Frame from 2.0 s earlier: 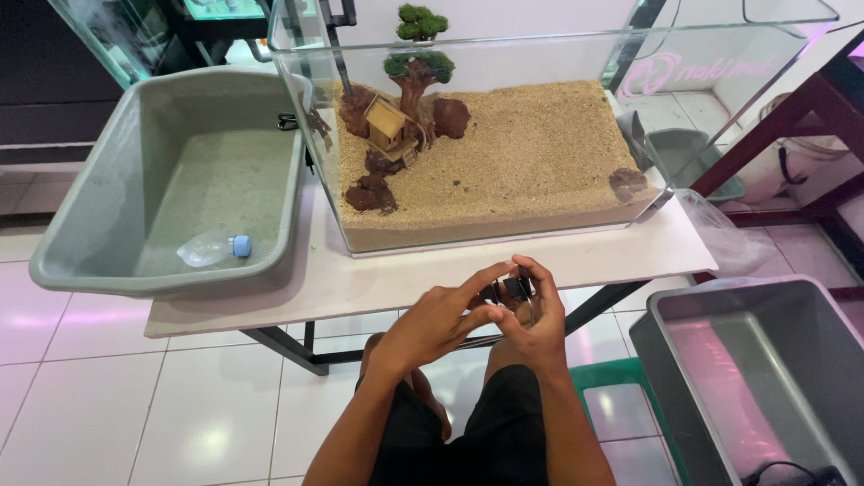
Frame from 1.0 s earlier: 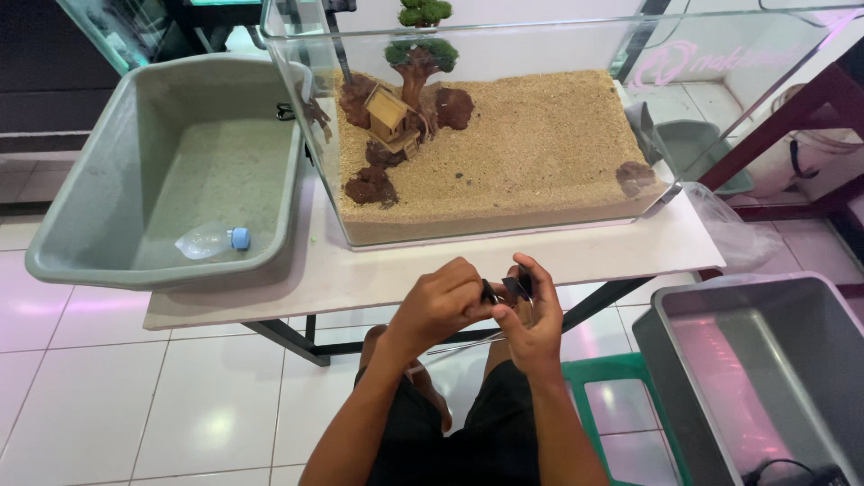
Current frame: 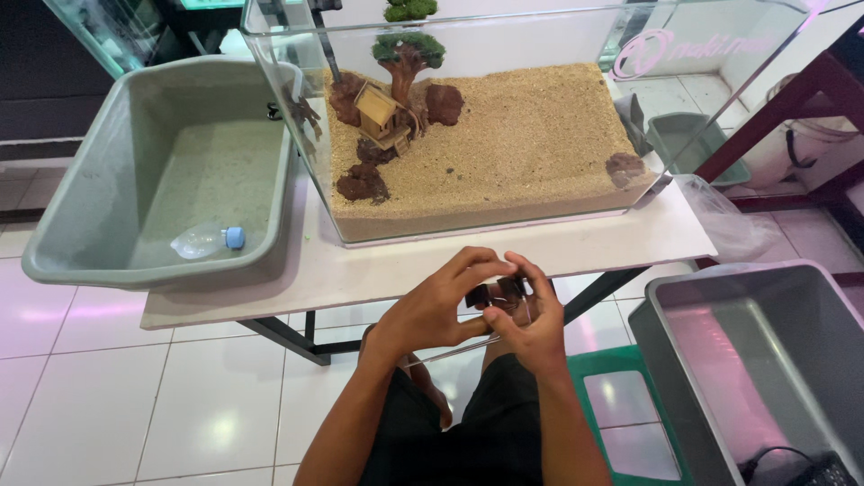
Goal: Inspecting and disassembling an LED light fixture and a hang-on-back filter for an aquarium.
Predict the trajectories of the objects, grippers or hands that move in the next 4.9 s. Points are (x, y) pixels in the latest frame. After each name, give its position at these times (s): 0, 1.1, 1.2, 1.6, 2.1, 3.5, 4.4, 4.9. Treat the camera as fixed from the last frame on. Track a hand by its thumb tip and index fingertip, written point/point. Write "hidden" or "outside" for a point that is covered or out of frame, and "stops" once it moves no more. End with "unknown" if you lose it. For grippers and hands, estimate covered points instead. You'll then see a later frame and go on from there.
black light mounting brackets with metal wire legs: (499, 297) (487, 304) (485, 304) (493, 295) (496, 292) (478, 289) stops
left hand: (500, 319)/(513, 270) (488, 304)/(504, 283) (489, 304)/(502, 284) (498, 309)/(476, 297) (493, 293)/(480, 290) (477, 316)/(480, 263) (478, 306)/(470, 285) (465, 294)/(472, 266)
right hand: (487, 311)/(513, 258) (470, 321)/(507, 248) (471, 319)/(507, 248) (468, 322)/(501, 253) (478, 309)/(502, 251) (501, 281)/(487, 250) (460, 316)/(470, 259) (475, 291)/(474, 244)

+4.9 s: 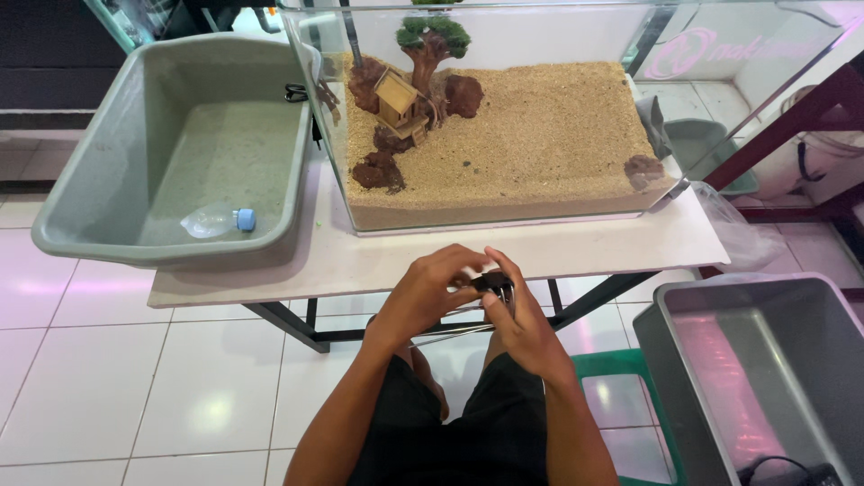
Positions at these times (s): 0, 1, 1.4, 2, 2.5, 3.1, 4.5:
black light mounting brackets with metal wire legs: (491, 293) (501, 286) (507, 286) (541, 286) (676, 304) (836, 386) (803, 442)
left hand: (481, 292)/(489, 265) (490, 349)/(479, 288) (484, 337)/(484, 296) (519, 328)/(508, 288) (653, 344)/(643, 308) (801, 424)/(792, 377) (759, 470)/(757, 426)
right hand: (491, 290)/(492, 243) (504, 286)/(502, 248) (508, 284)/(507, 240) (536, 289)/(543, 241) (704, 323)/(706, 291) (830, 408)/(863, 396) (821, 449)/(840, 439)

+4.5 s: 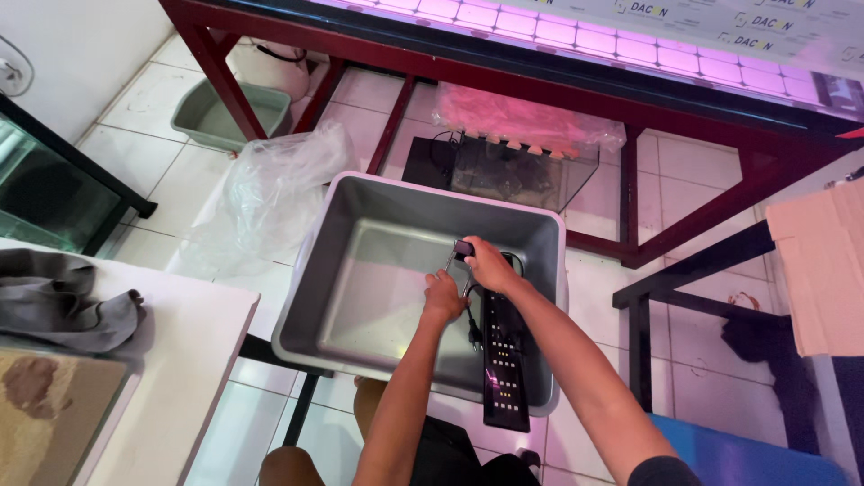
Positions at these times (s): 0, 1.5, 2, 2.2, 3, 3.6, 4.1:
black light mounting brackets with metal wire legs: (460, 261) (447, 298) stops
left hand: (471, 299)/(443, 276) (307, 379)/(307, 345) outside outside outside outside unknown
right hand: (466, 258)/(464, 238) (333, 377)/(322, 329) outside outside outside outside outside

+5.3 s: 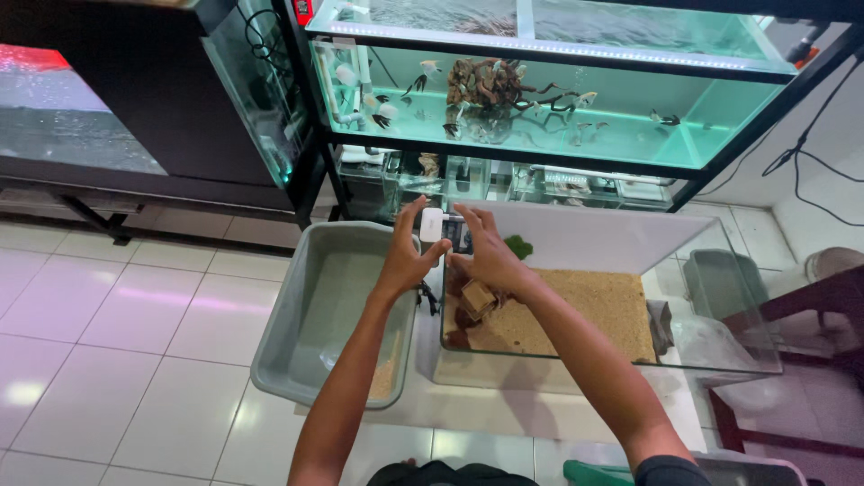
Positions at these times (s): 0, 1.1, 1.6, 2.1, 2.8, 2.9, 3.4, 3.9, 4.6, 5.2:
hang-on-back filter body with white lid and cord: (437, 229) (438, 233) (427, 241) (422, 273) (428, 350) (427, 361) (444, 405) (476, 436) (478, 452) (474, 451)
gray filter intake tube: hidden hidden hidden (473, 329) (478, 390) (478, 396) (487, 432) (511, 472) outside outside
small dark filter skimmer head: hidden (471, 240) (478, 254) (497, 299) (494, 377) (492, 384) (501, 430) (527, 470) (527, 477) (520, 462)
left hand: (453, 244)/(425, 202) (462, 257)/(435, 201) (456, 266)/(422, 205) (460, 313)/(413, 236) (462, 406)/(430, 338) (456, 415)/(427, 349) (471, 462)/(449, 409) outside/(482, 430) (487, 477)/(491, 446) (482, 448)/(484, 432)
right hand: (450, 259)/(453, 203) (448, 246)/(449, 205) (468, 282)/(489, 205) (471, 348)/(479, 289) (484, 387)/(478, 369) (481, 393)/(475, 375) (492, 431)/(486, 420) (515, 470)/(510, 462) outside/(512, 472) (539, 485)/(530, 454)

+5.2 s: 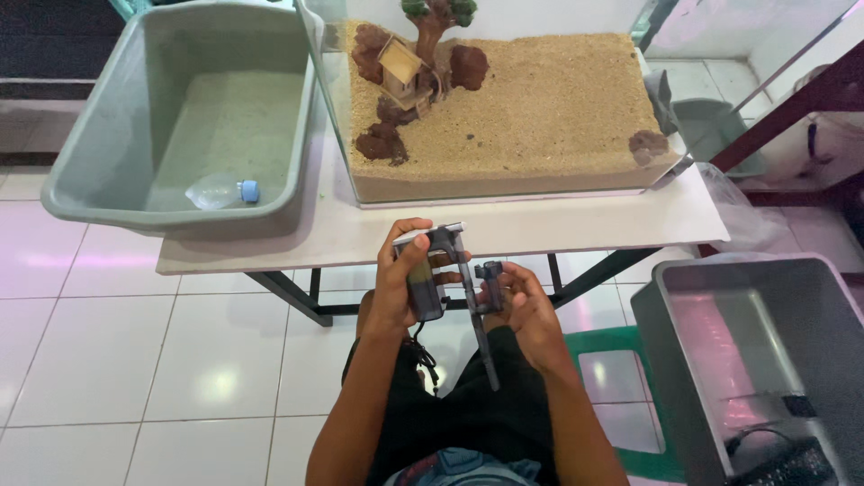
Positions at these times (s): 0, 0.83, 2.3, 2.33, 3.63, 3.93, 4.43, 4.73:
gray filter intake tube: (481, 324) (476, 338) (474, 324) (474, 323) (477, 308) (481, 297) (486, 277) (487, 276)
small dark filter skimmer head: (490, 275) (474, 246) (492, 217) (493, 218) (516, 202) stops
left hand: (422, 236)/(429, 227) (431, 253)/(438, 242) (422, 244)/(425, 234) (422, 244)/(426, 233) (417, 236)/(416, 227) (410, 239)/(408, 230) (415, 254)/(407, 240) (420, 256)/(408, 243)
right hand: (518, 294)/(503, 266) (495, 259)/(491, 236) (498, 225)/(518, 195) (499, 226)/(517, 195) (514, 225)/(531, 199) (487, 280)/(477, 254) (471, 272)/(469, 253) (470, 270)/(473, 255)

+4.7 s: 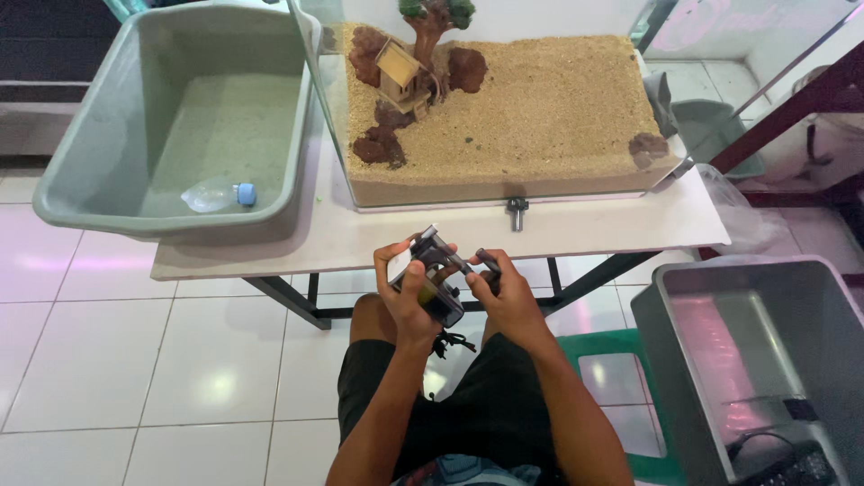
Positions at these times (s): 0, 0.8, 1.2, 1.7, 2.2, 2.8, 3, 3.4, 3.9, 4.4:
hang-on-back filter body with white lid and cord: (429, 278) (430, 277) (429, 275) (412, 263) (406, 247) (373, 245) (383, 243) (390, 229) (392, 227) (397, 226)
gray filter intake tube: (486, 282) (486, 279) (488, 277) (492, 286) (459, 309) (513, 271) (499, 246) (484, 236) (539, 226) (562, 223)
left hand: (417, 262)/(406, 248) (416, 258)/(408, 246) (419, 257)/(410, 242) (391, 243)/(390, 229) (364, 226)/(373, 211) (329, 229)/(339, 226) (349, 226)/(346, 224) (396, 233)/(350, 212) (396, 232)/(351, 207) (404, 234)/(361, 207)
right hand: (469, 275)/(471, 260) (468, 271)/(480, 266) (473, 272)/(476, 266) (472, 299)/(482, 281) (441, 341)/(450, 301) (473, 280)/(499, 271) (470, 249)/(487, 240) (472, 226)/(474, 228) (511, 233)/(525, 211) (557, 209)/(569, 196)

